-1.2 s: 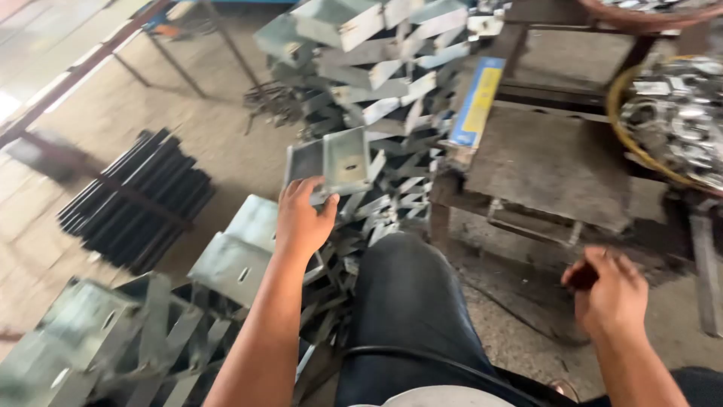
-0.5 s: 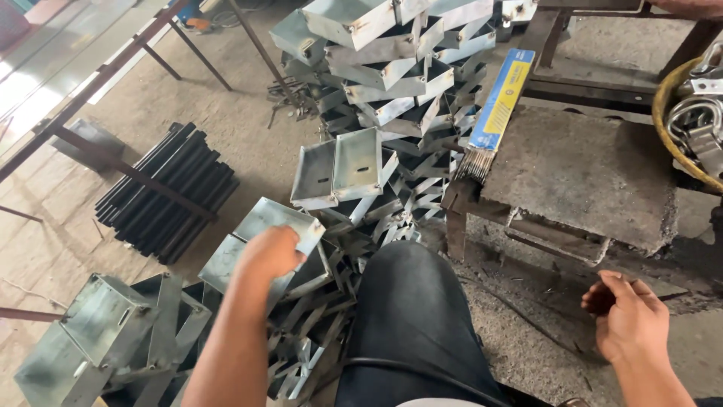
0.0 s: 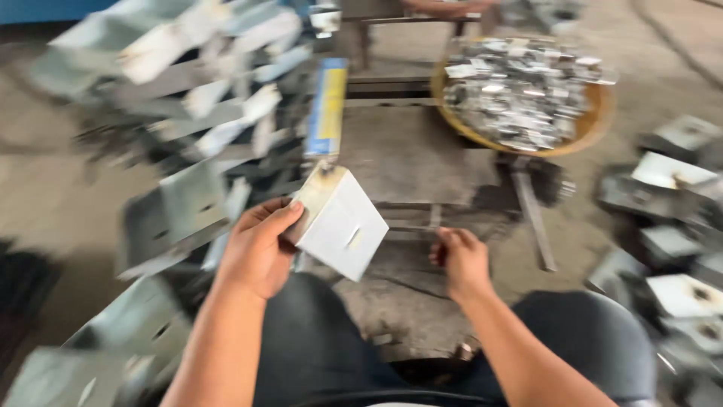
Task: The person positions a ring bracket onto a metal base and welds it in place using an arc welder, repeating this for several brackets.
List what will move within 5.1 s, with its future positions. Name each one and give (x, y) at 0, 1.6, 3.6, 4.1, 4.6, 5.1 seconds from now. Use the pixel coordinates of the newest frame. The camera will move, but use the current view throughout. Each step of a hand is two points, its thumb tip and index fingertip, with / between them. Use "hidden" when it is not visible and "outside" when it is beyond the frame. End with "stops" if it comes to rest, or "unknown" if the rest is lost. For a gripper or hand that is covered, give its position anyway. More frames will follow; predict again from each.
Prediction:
slotted sheet-metal box base: (337, 223) hidden hidden (418, 209) (421, 215) (443, 202)
steel ring bracket: hidden hidden hidden hidden (575, 128) (573, 110)
left hand: (292, 206)/(304, 204) (558, 110)/(606, 60) (532, 102)/(547, 82) (541, 108)/(568, 95) (559, 124)/(587, 118) (568, 101)/(572, 104)
right hand: (443, 230)/(439, 235) (438, 221)/(442, 228) (449, 224)/(447, 224) (433, 235)/(434, 231) (438, 236)/(440, 233) (477, 208)/(484, 203)

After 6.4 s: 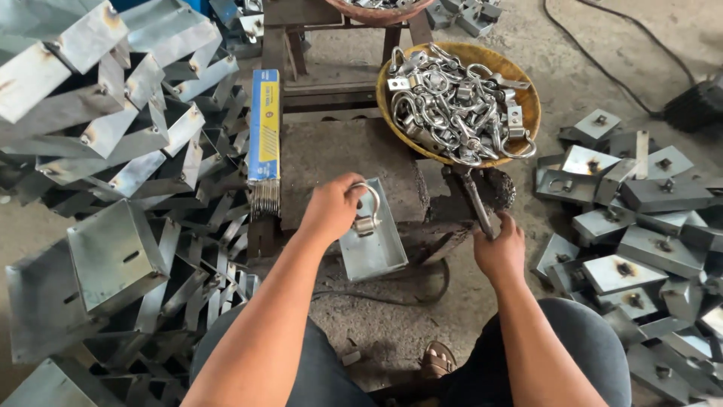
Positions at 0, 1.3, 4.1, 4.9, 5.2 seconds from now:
slotted sheet-metal box base: (371, 234) (382, 239) (349, 187) stops
steel ring bracket: (365, 210) (371, 218) (343, 177) stops
metal-handled hammer: (477, 203) (447, 226) (473, 261) stops
welding electrode holder with cable: hidden hidden (632, 204) (425, 207) (458, 205)
left hand: (364, 190)/(364, 185) (363, 197)/(361, 192) (334, 175)/(337, 171) stops
right hand: (480, 231)/(499, 210) (466, 269)/(474, 260) (686, 192)/(641, 185) (402, 226)/(423, 205) (437, 232)/(476, 187)

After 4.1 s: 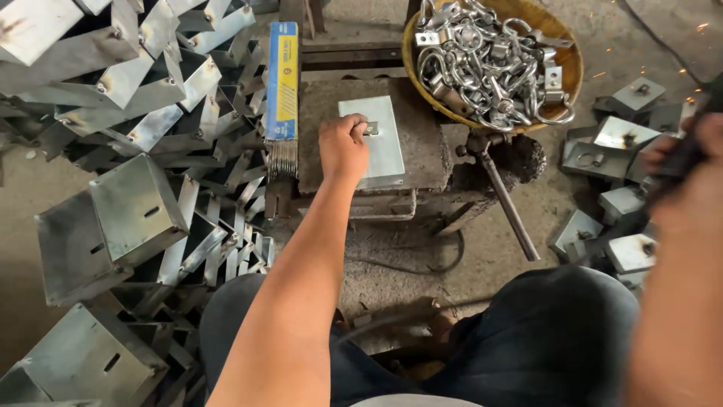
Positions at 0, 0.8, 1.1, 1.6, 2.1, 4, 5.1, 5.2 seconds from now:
slotted sheet-metal box base: (374, 139) (372, 139) (372, 140) (371, 139) (372, 142) (400, 125) (374, 142) (374, 141)
welding electrode holder with cable: (683, 158) (454, 158) (489, 157) (473, 168) (524, 169) hidden (458, 168) (456, 169)
left hand: (360, 125)/(363, 120) (360, 128)/(361, 124) (360, 129)/(361, 125) (360, 127)/(361, 124) (362, 131)/(362, 125) (382, 113)/(387, 106) (361, 128)/(364, 124) (361, 127)/(363, 124)
right hand: outside/(697, 136) (428, 177)/(451, 157) (465, 184)/(510, 138) (458, 199)/(492, 157) (492, 194)/(523, 155) (432, 172)/(442, 149) (445, 191)/(464, 154) (444, 192)/(464, 154)

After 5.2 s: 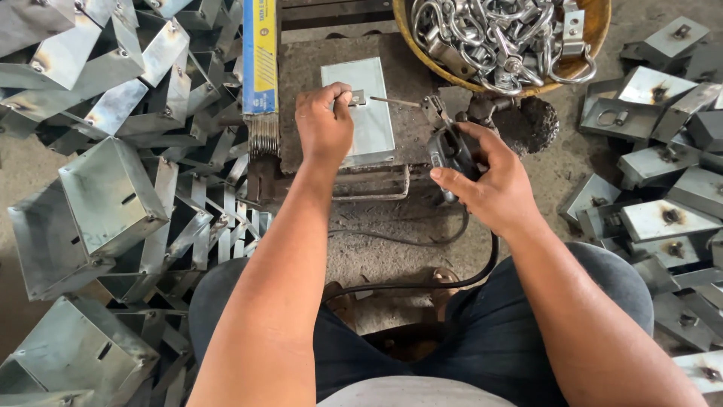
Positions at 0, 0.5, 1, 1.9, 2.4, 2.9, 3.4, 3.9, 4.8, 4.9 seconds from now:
right hand: (435, 175)/(461, 128) (428, 178)/(457, 129) (425, 180)/(454, 130) (430, 169)/(450, 129) (428, 170)/(449, 126) (426, 174)/(450, 128) (427, 173)/(442, 133) (423, 174)/(444, 131) (427, 179)/(453, 128) (424, 179)/(454, 126)

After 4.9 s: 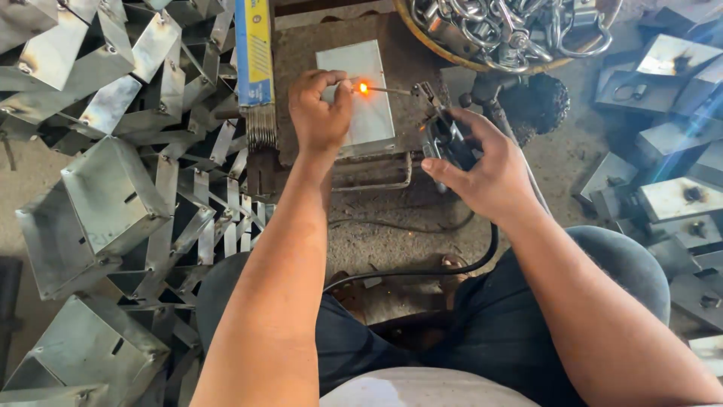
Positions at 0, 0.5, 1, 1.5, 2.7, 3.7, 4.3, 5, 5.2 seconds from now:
slotted sheet-metal box base: (357, 97) (356, 96) (355, 95) (353, 97) (333, 93) (364, 119) (364, 119) (358, 112) (358, 112)
steel ring bracket: (355, 86) (353, 84) (350, 84) (348, 85) (308, 87) (365, 104) (360, 114) stops
welding electrode holder with cable: (444, 135) (440, 134) (432, 134) (447, 117) (498, 108) (506, 127) (464, 141) (459, 140) (458, 138)
left hand: (344, 85)/(342, 78) (343, 81)/(341, 75) (338, 80)/(338, 75) (337, 78)/(335, 73) (341, 125)/(297, 126) (335, 160)/(297, 83) (328, 175)/(300, 122) (414, 272)/(414, 246) (410, 264)/(411, 238)
right hand: (427, 168)/(457, 111) (422, 168)/(452, 112) (418, 166)/(443, 113) (425, 152)/(459, 97) (477, 127)/(514, 84) (498, 134)/(512, 99) (450, 182)/(470, 123) (446, 180)/(467, 118) (450, 179)/(468, 116)

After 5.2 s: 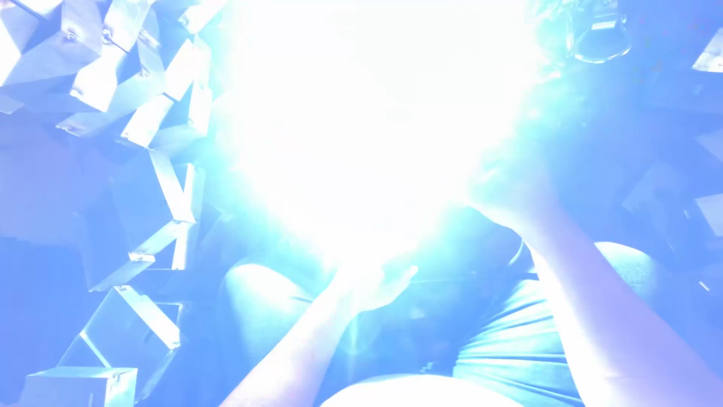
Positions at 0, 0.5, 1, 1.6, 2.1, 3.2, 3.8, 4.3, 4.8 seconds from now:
welding electrode holder with cable: (449, 149) (444, 145) (447, 151) (440, 154) (484, 133) (377, 201) (377, 193) (384, 192) (490, 169)
left hand: (411, 270)/(413, 245) (409, 264)/(408, 242) (410, 272)/(409, 247) (413, 271)/(411, 249) (411, 260)/(410, 239) (421, 278)/(417, 253) (424, 277)/(422, 257) (426, 275)/(423, 251) (426, 269)/(422, 245)
right hand: (440, 186)/(459, 130) (435, 179)/(457, 123) (434, 189)/(457, 129) (430, 190)/(448, 135) (494, 140)/(491, 94) (377, 221)/(381, 182) (378, 217)/(384, 176) (385, 219)/(392, 181) (489, 176)/(505, 127)

